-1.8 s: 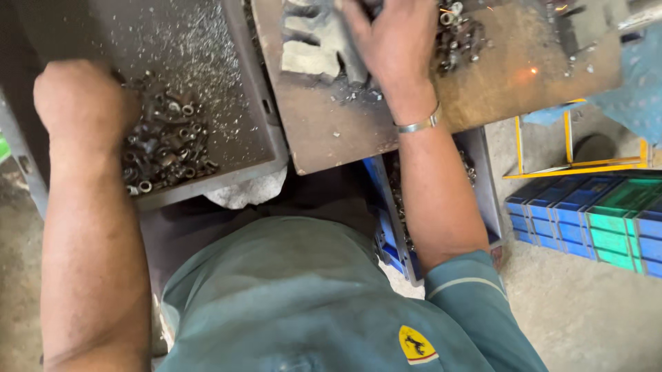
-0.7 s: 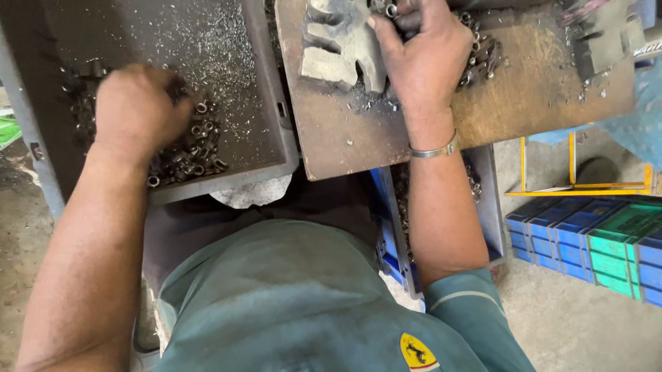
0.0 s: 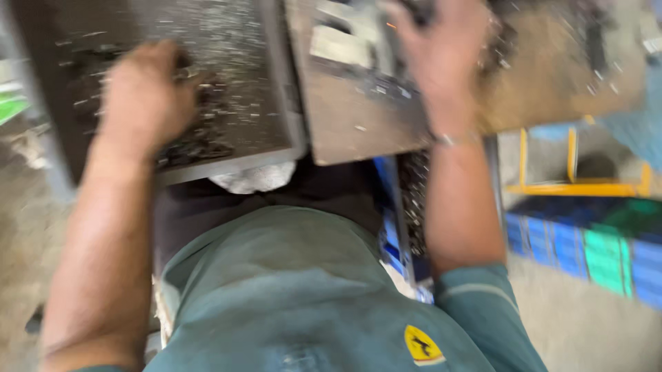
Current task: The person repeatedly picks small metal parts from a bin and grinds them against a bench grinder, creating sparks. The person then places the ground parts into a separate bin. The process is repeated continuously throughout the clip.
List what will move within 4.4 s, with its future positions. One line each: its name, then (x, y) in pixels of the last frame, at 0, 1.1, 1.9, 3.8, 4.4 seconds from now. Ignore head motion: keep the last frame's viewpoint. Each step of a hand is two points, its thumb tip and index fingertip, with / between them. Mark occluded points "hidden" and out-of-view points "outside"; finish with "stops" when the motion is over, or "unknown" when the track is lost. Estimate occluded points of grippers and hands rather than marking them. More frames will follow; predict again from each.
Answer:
small metal eye-end part: hidden outside (407, 8) hidden hidden
left hand: (194, 82)/(176, 63) (168, 85)/(154, 69) (149, 84)/(138, 76) (214, 97)/(193, 70) (267, 67)/(272, 36)
right hand: (390, 14)/(430, 6) (395, 3)/outside (391, 7)/(416, 4) (401, 5)/outside (339, 75)/(363, 51)

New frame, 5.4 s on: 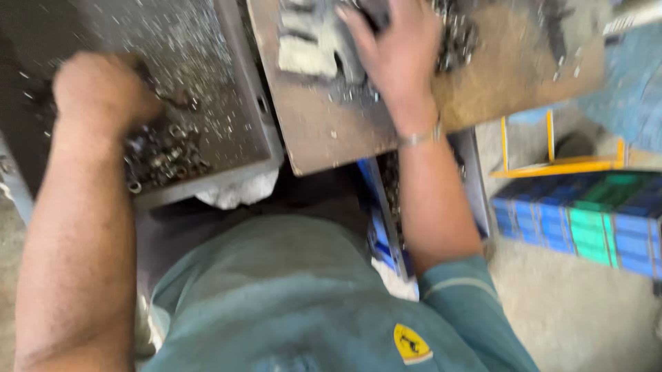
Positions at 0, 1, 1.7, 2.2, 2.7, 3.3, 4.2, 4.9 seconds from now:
small metal eye-end part: hidden (365, 25) outside (352, 22) hidden hidden hidden hidden
small metal eye-end part: hidden hidden hidden hidden (205, 111) (371, 21) hidden hidden
left hand: (152, 103)/(132, 77) (233, 79)/(229, 40) (164, 64)/(151, 44) (180, 94)/(185, 90) (228, 107)/(227, 99) (212, 96)/(188, 89) (175, 108)/(157, 102) (182, 136)/(159, 125)

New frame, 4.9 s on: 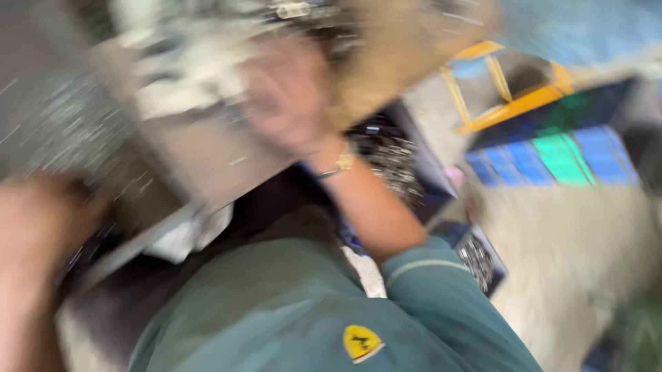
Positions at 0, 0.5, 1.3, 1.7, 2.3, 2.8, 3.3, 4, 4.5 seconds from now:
small metal eye-end part: hidden (126, 176) (233, 25) (233, 26) (243, 25) (251, 21) (288, 11) hidden hidden
small metal eye-end part: hidden hidden (126, 181) (145, 183) (155, 185) hidden hidden hidden (255, 62)
left hand: (113, 202)/(86, 198) (126, 175)/(121, 164) (146, 172)/(130, 158) (164, 181)/(146, 167) (169, 188)/(152, 171) (180, 181)/(164, 170) outside (142, 185)/(129, 179) unknown
right hand: (250, 84)/(252, 60) (159, 195)/(149, 162) (215, 34)/(232, 14) (223, 34)/(238, 17) (230, 35)/(244, 22) (234, 22)/(249, 14) (289, 35)/(312, 18) (143, 215)/(129, 177) (235, 70)/(248, 36)

